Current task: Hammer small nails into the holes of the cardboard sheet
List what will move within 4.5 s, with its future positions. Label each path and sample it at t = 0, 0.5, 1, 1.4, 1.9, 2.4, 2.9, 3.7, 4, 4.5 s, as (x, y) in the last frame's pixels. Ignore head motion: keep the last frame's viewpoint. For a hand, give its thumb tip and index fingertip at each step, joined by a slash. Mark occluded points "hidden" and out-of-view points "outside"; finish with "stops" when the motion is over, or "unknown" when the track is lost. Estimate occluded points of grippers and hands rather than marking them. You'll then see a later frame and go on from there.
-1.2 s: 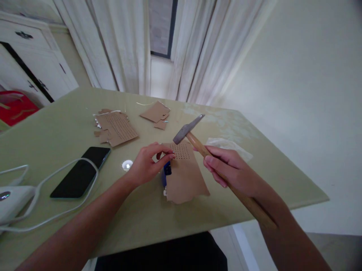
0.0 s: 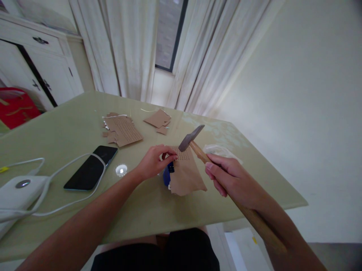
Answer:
hammer with wooden handle: (221, 177) (224, 174) (219, 178) (218, 177) (219, 186) (212, 194) (221, 183) (218, 183) (218, 177) (213, 186)
left hand: (177, 156)/(175, 158) (177, 156)/(176, 158) (177, 157)/(177, 158) (176, 156)/(176, 158) (176, 157)/(176, 156) (172, 149)/(168, 158) stops
right hand: (204, 163)/(210, 178) (206, 160)/(213, 175) (203, 163)/(210, 178) (205, 161)/(208, 172) (210, 167)/(208, 162) (202, 174)/(202, 168) (208, 166)/(209, 176) (197, 164)/(204, 178) (199, 161)/(206, 176) (195, 167)/(202, 181)

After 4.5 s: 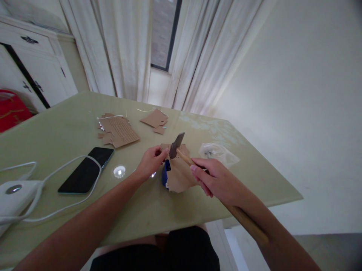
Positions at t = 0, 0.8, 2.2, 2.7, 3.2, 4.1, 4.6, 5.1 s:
hammer with wooden handle: (210, 184) (209, 167) (202, 158) stops
small metal nail: hidden hidden hidden (159, 144) (172, 157) stops
left hand: (170, 150)/(165, 157) (171, 149)/(165, 158) (141, 152)/(139, 155) (157, 143)/(157, 142) (168, 154)/(168, 156) stops
right hand: (193, 166)/(200, 180) (194, 154)/(198, 166) (197, 144)/(191, 141) (196, 144)/(190, 142) stops

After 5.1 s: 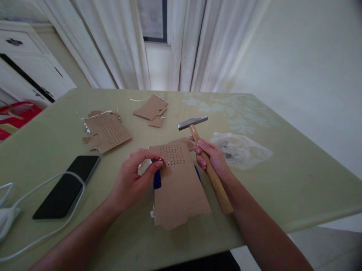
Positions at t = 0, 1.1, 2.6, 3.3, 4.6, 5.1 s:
hammer with wooden handle: (206, 160) (238, 202) (223, 229) (217, 221) (210, 156) (208, 157)
left hand: (158, 161)/(161, 162) (166, 160)/(168, 159) (174, 171)/(174, 158) (174, 172)/(174, 156) (133, 156)/(131, 161) (157, 158)/(154, 157)
right hand: (197, 141)/(190, 138) (206, 175)/(215, 192) (190, 192)/(202, 213) (188, 192)/(198, 210) (204, 137)/(195, 133) (201, 137)/(194, 134)

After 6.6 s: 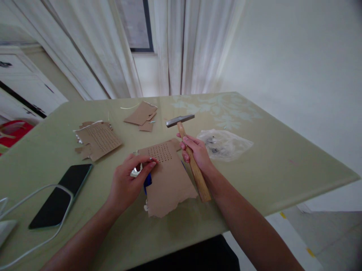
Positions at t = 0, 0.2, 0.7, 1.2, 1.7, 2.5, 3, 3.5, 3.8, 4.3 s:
hammer with wooden handle: (191, 154) (190, 154) (206, 176) (209, 206) (206, 202) (205, 213) (208, 213) (202, 208) (199, 169) (193, 153)
left hand: (153, 163)/(155, 162) (153, 162)/(155, 162) (156, 161)/(159, 160) (158, 160)/(162, 160) (159, 160)/(163, 160) (160, 161)/(163, 162) (160, 163)/(163, 163) (167, 169)/(163, 159) (145, 152)/(146, 144) (137, 158)/(132, 162)
right hand: (182, 137)/(177, 134) (181, 137)/(176, 134) (184, 160)/(193, 175) (174, 177)/(188, 200) (176, 173)/(188, 197) (177, 179)/(187, 199) (178, 181)/(188, 200) (176, 182)/(184, 200) (180, 151)/(186, 163) (184, 137)/(179, 134)

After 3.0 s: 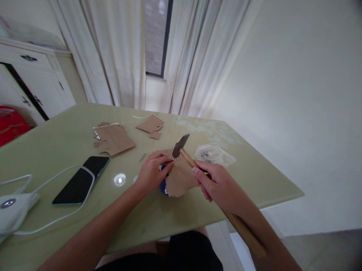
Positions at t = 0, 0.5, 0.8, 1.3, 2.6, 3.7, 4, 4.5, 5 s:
hammer with wooden handle: (212, 188) (207, 188) (205, 165) (194, 160) (191, 160) (189, 164) stops
left hand: (172, 162)/(173, 163) (176, 168)/(173, 160) (162, 153)/(161, 148) (146, 160)/(139, 163) (164, 159)/(167, 159) stops
right hand: (193, 169)/(198, 182) (190, 172)/(195, 184) (193, 152)/(195, 161) (190, 146)/(184, 145) (188, 146)/(182, 147) (185, 148)/(179, 149) stops

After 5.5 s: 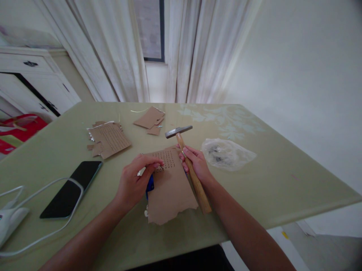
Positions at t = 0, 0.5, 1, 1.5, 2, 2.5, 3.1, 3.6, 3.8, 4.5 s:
hammer with wooden handle: (190, 166) (190, 166) (190, 166) (192, 165) (217, 198) (215, 211) (218, 218) (210, 218) (213, 220) (205, 205)
left hand: (156, 162)/(161, 164) (155, 162)/(162, 164) (155, 162)/(162, 164) (162, 165)/(164, 161) (164, 165)/(167, 164) (165, 165)/(168, 165) (166, 167)/(168, 168) (172, 172)/(170, 163) (172, 172)/(170, 161) (169, 168)/(166, 154)
right hand: (182, 148)/(178, 148) (183, 148)/(178, 149) (182, 148)/(177, 148) (184, 149)/(180, 149) (190, 174)/(201, 194) (184, 177)/(194, 198) (187, 180)/(197, 201) (184, 185)/(193, 204) (184, 182)/(192, 201) (182, 178)/(191, 194)

